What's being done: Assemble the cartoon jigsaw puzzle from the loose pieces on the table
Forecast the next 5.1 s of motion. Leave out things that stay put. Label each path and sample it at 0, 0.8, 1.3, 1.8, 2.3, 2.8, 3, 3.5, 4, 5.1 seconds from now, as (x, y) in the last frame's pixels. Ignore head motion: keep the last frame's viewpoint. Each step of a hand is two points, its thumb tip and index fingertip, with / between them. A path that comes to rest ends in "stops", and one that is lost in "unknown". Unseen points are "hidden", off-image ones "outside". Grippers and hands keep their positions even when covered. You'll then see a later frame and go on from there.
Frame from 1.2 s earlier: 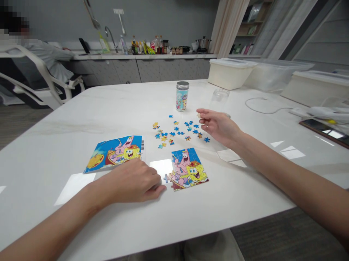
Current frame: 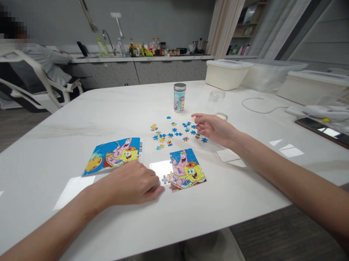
dark red and blue puzzle piece: (195, 119) (189, 125) (189, 125) (187, 126) (187, 124) (189, 122) (188, 124) (190, 116) (195, 114) (199, 127)
right hand: (195, 122)/(194, 116) (190, 128)/(192, 122) (190, 123)/(188, 123) (189, 128)/(188, 123) (189, 126)/(189, 122) (189, 124)/(189, 122) (188, 125)/(188, 124) (190, 121)/(190, 120) (197, 116)/(197, 117) (197, 129)/(193, 127)

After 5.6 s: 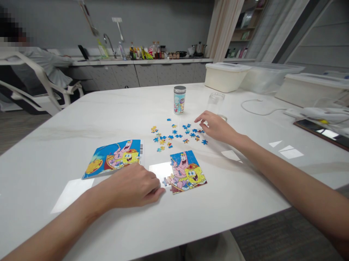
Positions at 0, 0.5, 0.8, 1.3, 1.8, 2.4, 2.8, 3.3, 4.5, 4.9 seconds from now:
blue puzzle piece: (169, 120) (169, 120) (169, 120) (169, 120) (169, 120) (171, 122) (166, 144) (165, 156) (168, 158) (175, 146)
left hand: (162, 186)/(146, 194) (161, 187)/(146, 194) (160, 187)/(146, 193) (160, 187)/(146, 193) (161, 187)/(145, 194) (161, 187)/(145, 193) (159, 168)/(152, 171) (163, 156)/(162, 163) (165, 158)/(165, 163) (168, 159)/(165, 167)
right hand: (203, 126)/(194, 125) (197, 131)/(192, 133) (190, 137)/(185, 137) (191, 138)/(186, 139) (182, 134)/(173, 131) (173, 123)/(170, 123) (168, 142)/(166, 141) (170, 153)/(169, 153) (177, 158)/(175, 162) (180, 145)/(178, 149)

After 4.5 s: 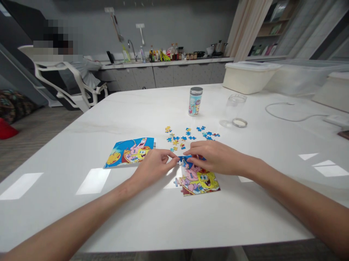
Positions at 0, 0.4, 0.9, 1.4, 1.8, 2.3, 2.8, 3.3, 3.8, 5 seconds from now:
blue puzzle piece: (181, 159) (188, 148) (217, 127) (217, 127) hidden hidden hidden hidden hidden hidden
blue puzzle piece: (203, 127) (203, 127) (203, 127) (203, 127) (203, 127) (204, 127) (207, 128) (185, 152) (184, 162) (214, 124)
left hand: (177, 158)/(176, 163) (181, 160)/(176, 167) (179, 162)/(172, 172) (178, 163)/(172, 172) (179, 163)/(172, 172) (178, 163)/(172, 172) (178, 163)/(172, 172) (178, 159)/(177, 162) (180, 162)/(178, 163) (177, 169)/(175, 173)
right hand: (189, 160)/(187, 163) (193, 147)/(191, 150) (222, 127)/(216, 129) (219, 127)/(214, 125) (209, 131)/(203, 131) (209, 130)/(201, 126) (212, 129)/(206, 130) (188, 152)/(184, 143) (185, 157)/(183, 149) (218, 123)/(213, 120)

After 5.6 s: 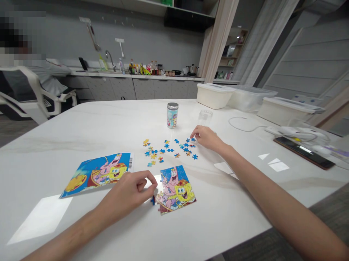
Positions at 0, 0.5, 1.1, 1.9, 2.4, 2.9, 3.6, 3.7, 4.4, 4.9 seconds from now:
blue puzzle piece: hidden hidden (187, 142) (186, 143) (161, 182) (189, 137) hidden hidden hidden hidden
right hand: (198, 137)/(191, 139) (199, 140)/(190, 142) (191, 146)/(188, 146) (189, 145)/(187, 145) (165, 180)/(164, 179) (192, 139)/(187, 138) (193, 144)/(190, 145) (193, 144)/(190, 146) (200, 142)/(197, 143) (197, 146)/(193, 147)

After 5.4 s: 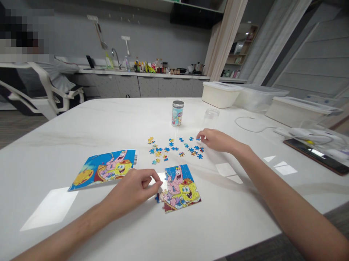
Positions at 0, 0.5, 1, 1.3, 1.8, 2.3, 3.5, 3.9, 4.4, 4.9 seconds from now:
blue puzzle piece: hidden hidden hidden hidden (202, 141) (197, 145) (174, 167) (166, 174) (163, 169) (167, 149)
left hand: (161, 182)/(157, 190) (161, 182)/(156, 190) (161, 182)/(156, 190) (161, 182)/(156, 189) (161, 182)/(156, 189) (161, 183)/(156, 189) (162, 178)/(161, 181) (163, 175)/(162, 180) (160, 172)/(156, 177) (173, 153)/(164, 161)
right hand: (204, 140)/(197, 140) (210, 141)/(201, 138) (201, 142)/(200, 141) (200, 142)/(198, 140) (205, 143)/(202, 143) (199, 148)/(198, 147) (177, 168)/(174, 169) (169, 173)/(167, 171) (194, 125)/(192, 126) (181, 145)/(180, 147)

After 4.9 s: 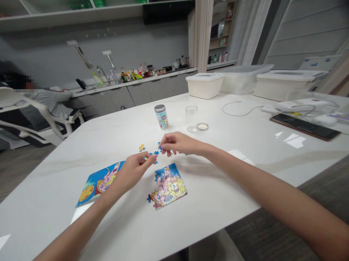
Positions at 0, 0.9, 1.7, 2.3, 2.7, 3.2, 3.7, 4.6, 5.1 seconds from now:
dark red and blue puzzle piece: hidden (189, 147) (161, 158) (158, 163) (159, 164) (165, 149) (174, 134) (186, 143) hidden
left hand: (156, 157)/(151, 166) (136, 174)/(128, 184) (138, 173)/(134, 181) (140, 173)/(136, 180) (140, 173)/(139, 174) (138, 172)/(133, 179) (139, 172)/(143, 166) (141, 169)/(140, 169) (140, 167)/(140, 169)
right hand: (163, 148)/(163, 150) (190, 149)/(190, 148) (162, 160)/(160, 158) (159, 164)/(157, 161) (159, 165)/(158, 163) (163, 148)/(162, 147) (175, 135)/(174, 133) (189, 142)/(185, 144) (179, 146)/(177, 144)

